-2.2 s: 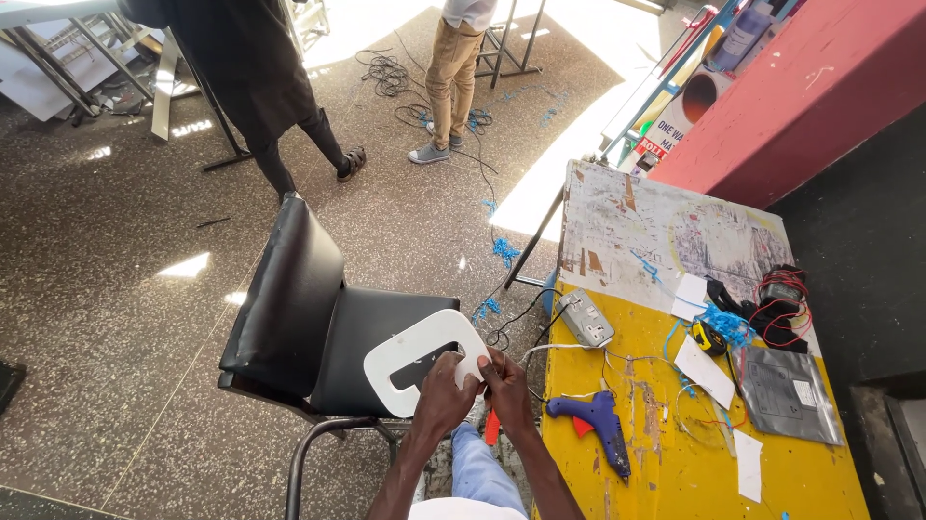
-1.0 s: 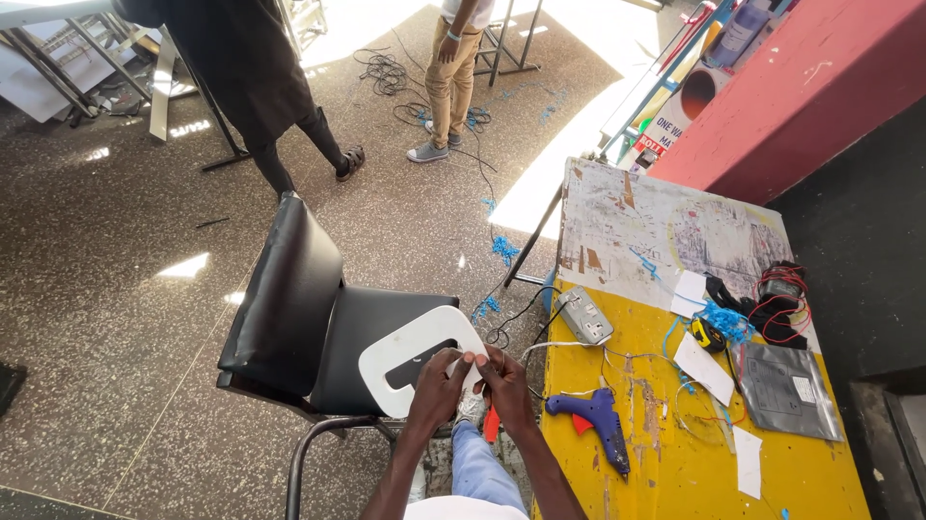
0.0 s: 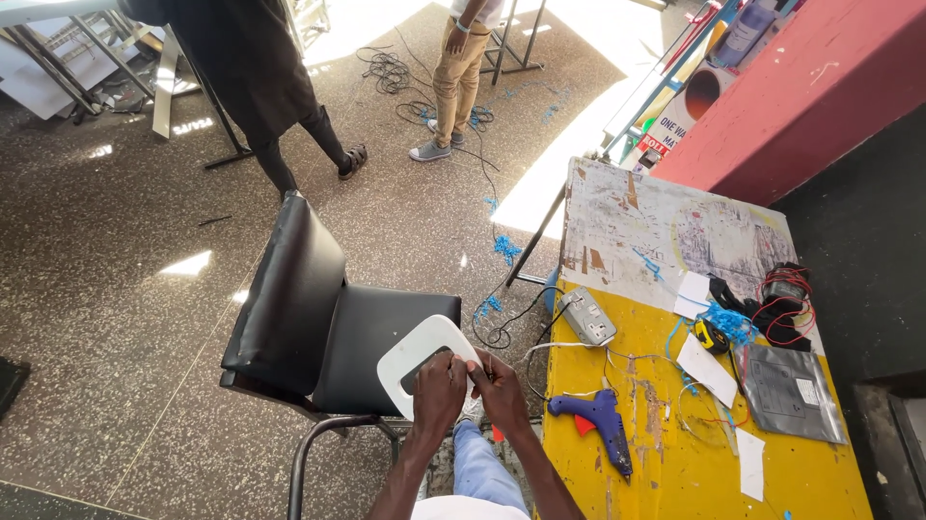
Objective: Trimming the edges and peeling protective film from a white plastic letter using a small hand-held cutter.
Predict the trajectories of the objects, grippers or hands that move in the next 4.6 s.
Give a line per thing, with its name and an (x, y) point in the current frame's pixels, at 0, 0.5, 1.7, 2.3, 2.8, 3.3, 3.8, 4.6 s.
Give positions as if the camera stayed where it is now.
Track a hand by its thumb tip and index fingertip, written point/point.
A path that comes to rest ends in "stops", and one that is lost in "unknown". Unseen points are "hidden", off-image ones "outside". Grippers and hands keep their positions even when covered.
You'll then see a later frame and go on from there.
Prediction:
white plastic letter C: (424, 351) (429, 349) (427, 347) (432, 346) (427, 344) (424, 332) (453, 299) (429, 326)
orange utility knife: (498, 428) (500, 432) (499, 429) hidden hidden (492, 407) (512, 388) (507, 374)
left hand: (455, 360)/(454, 379) (456, 359)/(454, 379) (465, 353)/(460, 372) (455, 355)/(454, 375) (452, 357)/(451, 375) (445, 352)/(440, 330) (417, 337)/(398, 315) (395, 323)/(411, 328)
right hand: (468, 362)/(460, 352) (466, 362)/(461, 351) (472, 359)/(465, 352) (468, 363)/(463, 354) (465, 360)/(461, 347) (481, 346)/(478, 338) (519, 324)/(514, 316) (491, 323)/(486, 301)

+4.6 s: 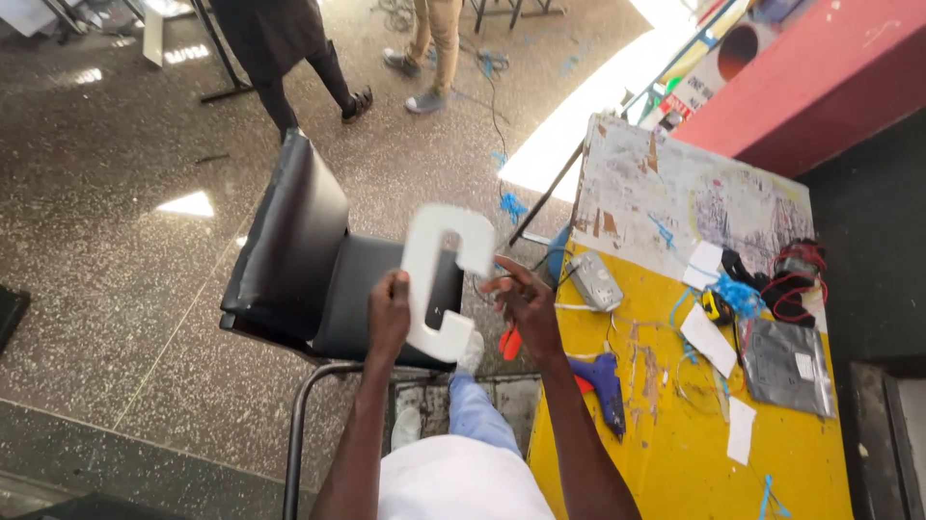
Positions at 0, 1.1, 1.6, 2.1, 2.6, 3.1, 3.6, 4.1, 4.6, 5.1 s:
white plastic letter C: (434, 280) (406, 242) (406, 220) (380, 261) (349, 269) (334, 237) (325, 229) (321, 230) stops
orange utility knife: (512, 335) (520, 352) (513, 343) (524, 330) (498, 299) (489, 287) (455, 308) stops
left hand: (400, 275)/(415, 282) (450, 286)/(442, 253) (446, 290)/(426, 253) (430, 289)/(423, 272) (425, 287)/(405, 273) (414, 274)/(389, 257) (409, 269)/(387, 251) (412, 274)/(386, 255) (403, 275)/(385, 256) (403, 273)/(388, 254)
right hand: (501, 282)/(496, 259) (493, 287)/(517, 257) (499, 287)/(488, 303) (541, 274)/(535, 272) (464, 296)/(494, 275) (477, 301)/(486, 268) (452, 319)/(444, 289) stops

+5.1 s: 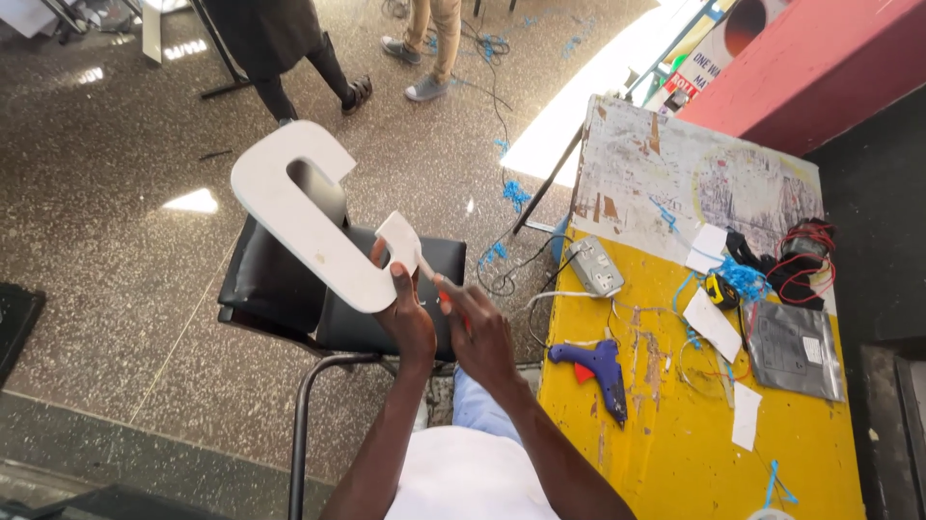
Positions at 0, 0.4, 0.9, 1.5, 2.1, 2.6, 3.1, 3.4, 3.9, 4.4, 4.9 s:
white plastic letter C: (307, 224) (335, 222) (390, 234) (402, 234) (403, 238) (409, 240) (405, 236) (411, 236) (405, 239) stops
orange utility knife: (444, 299) (473, 289) (488, 274) (486, 283) (485, 288) (483, 289) (483, 286) (481, 285) (473, 291) (473, 299) (477, 297)
left hand: (394, 262)/(380, 243) (412, 267)/(389, 248) (442, 286)/(412, 260) (449, 285)/(445, 266) (445, 288)/(439, 272) (448, 292)/(444, 274) (445, 288)/(441, 272) (449, 290)/(445, 275) (443, 288)/(440, 275) (431, 288)/(428, 275) (440, 290)/(436, 276)
right hand: (448, 307)/(434, 280) (449, 290)/(462, 259) (461, 267)/(470, 264) (459, 275)/(465, 269) (458, 284)/(462, 272) (462, 285)/(464, 278) (461, 282)/(464, 273) (466, 281)/(468, 274) (457, 288)/(459, 285) stops

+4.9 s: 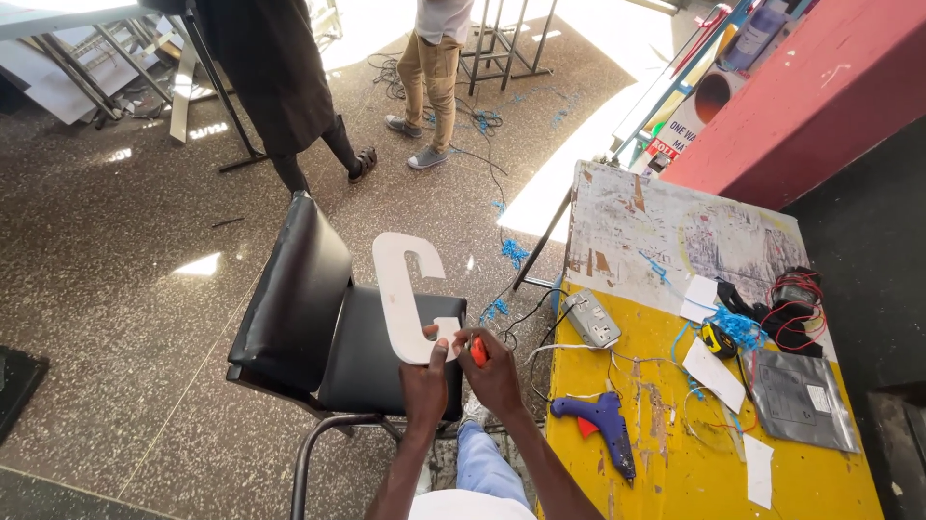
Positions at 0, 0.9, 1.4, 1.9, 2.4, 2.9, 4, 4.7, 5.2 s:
white plastic letter C: (402, 298) (407, 298) (422, 294) (428, 283) (455, 292) (442, 288) (430, 281) (425, 286) (425, 292)
orange utility knife: (477, 350) (471, 361) (497, 354) (490, 353) (484, 359) (474, 354) (462, 355) stops
left hand: (442, 343)/(438, 330) (442, 345)/(439, 331) (474, 342)/(455, 327) (462, 333)/(455, 309) (464, 349)/(464, 322) (453, 341)/(449, 319) (444, 332)/(445, 310) (437, 337)/(440, 316) (441, 340)/(444, 322)
right hand: (457, 346)/(457, 341) (455, 359)/(452, 351) (470, 340)/(473, 335) (466, 343)/(468, 332) (462, 352)/(466, 350) (454, 346)/(465, 361) (446, 349)/(450, 347) (443, 353)/(449, 352) (446, 358)/(449, 365)

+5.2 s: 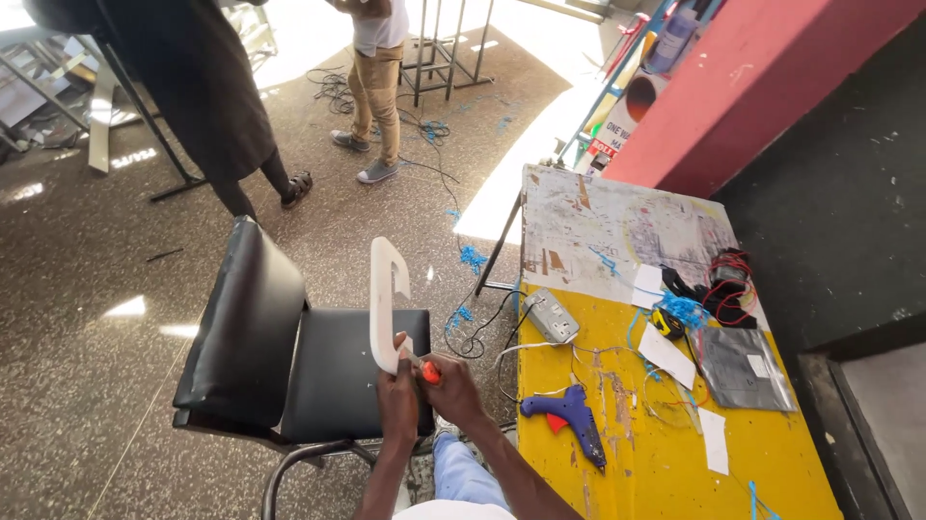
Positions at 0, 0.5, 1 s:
white plastic letter C: (385, 305) (385, 307) (363, 305)
orange utility knife: (428, 371) (425, 378) (456, 352)
left hand: (404, 352)/(406, 334) (393, 355)/(411, 339) (365, 349)/(390, 325)
right hand: (412, 370)/(415, 377) (407, 377)/(421, 372) (442, 343)/(435, 353)

